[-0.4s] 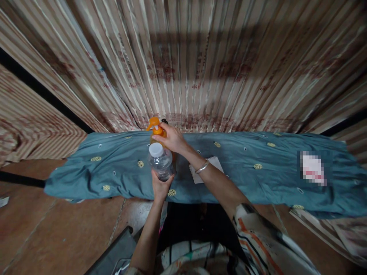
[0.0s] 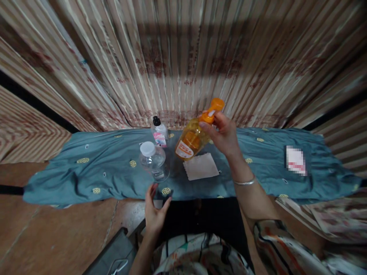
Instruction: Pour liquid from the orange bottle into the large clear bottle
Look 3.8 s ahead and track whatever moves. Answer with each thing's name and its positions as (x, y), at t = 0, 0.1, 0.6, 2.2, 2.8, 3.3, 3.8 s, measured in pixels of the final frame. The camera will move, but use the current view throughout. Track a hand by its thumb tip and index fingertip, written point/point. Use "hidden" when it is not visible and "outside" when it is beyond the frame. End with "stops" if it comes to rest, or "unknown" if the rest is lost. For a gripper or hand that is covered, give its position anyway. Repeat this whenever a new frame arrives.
orange translucent bottle: (192, 139) (200, 144) (200, 153) (202, 153) stops
orange pump dispenser with tube: (212, 112) (218, 119) (213, 133) stops
left hand: (169, 193)/(154, 182) (179, 192)/(165, 178) (202, 156)/(197, 150) (200, 157)/(196, 152) stops
right hand: (193, 123)/(196, 119) (201, 129)/(204, 124) (196, 142)/(203, 136) (198, 141)/(205, 133) (197, 144)/(201, 133) (199, 144)/(203, 134) (202, 146)/(205, 136)

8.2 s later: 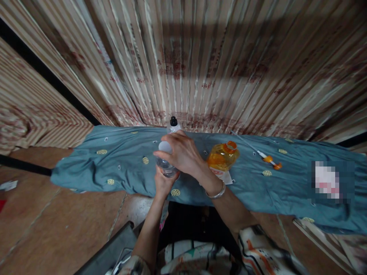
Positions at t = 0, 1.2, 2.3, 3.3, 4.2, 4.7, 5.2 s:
large clear bottle with orange-striped label: (166, 163) (166, 159) (168, 161) (248, 218) (265, 194) (263, 186) (253, 186)
white bottle cap: (165, 147) (222, 180) (251, 157) stops
left hand: (171, 164)/(165, 161) (169, 163)/(164, 161) (171, 165)/(166, 162) (255, 257)/(238, 201) unknown
right hand: (151, 152)/(159, 147) (223, 174)/(210, 173) (227, 189)/(223, 184) (223, 231)/(232, 205) (246, 200)/(256, 192) (244, 195)/(254, 185) (232, 195)/(241, 186)

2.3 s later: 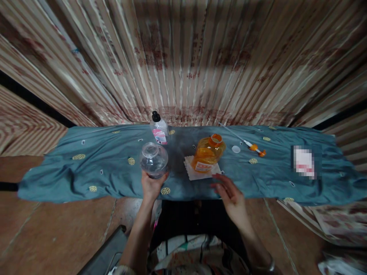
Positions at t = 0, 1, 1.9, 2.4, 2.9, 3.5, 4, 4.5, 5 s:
large clear bottle with orange-striped label: (154, 160) (233, 207) (249, 183) (246, 176) (237, 177) (223, 183) (200, 185) (170, 180) (169, 177)
left hand: (159, 163)/(154, 161) (243, 244)/(226, 192) unknown
right hand: (215, 182)/(212, 177) (213, 223)/(221, 196) (233, 191)/(242, 181) (231, 187)/(240, 175) (220, 188)/(228, 177) (206, 200)/(205, 189) (203, 204)/(201, 177) (199, 162)/(210, 137) (197, 165)/(205, 151)

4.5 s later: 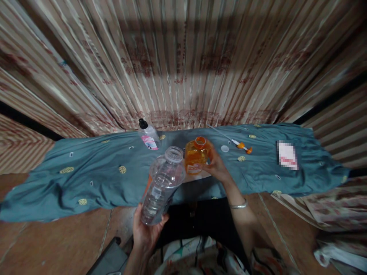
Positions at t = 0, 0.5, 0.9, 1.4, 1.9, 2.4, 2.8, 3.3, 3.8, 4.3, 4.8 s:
large clear bottle with orange-striped label: (162, 186) (161, 182) (158, 182) (153, 184) (156, 179) (156, 176) (155, 176) (155, 175) (153, 174) stops
left hand: (143, 201)/(150, 193) (138, 198)/(143, 194) (132, 198)/(136, 192) (126, 200)/(127, 188) (131, 193)/(130, 180) (134, 193)/(129, 178) (133, 195)/(121, 176) stops
right hand: (189, 165)/(199, 140) (186, 168)/(195, 154) (184, 167)/(193, 152) (180, 166)/(192, 152) (186, 164)/(196, 151) (186, 164)/(196, 151) (188, 165)/(195, 148) stops

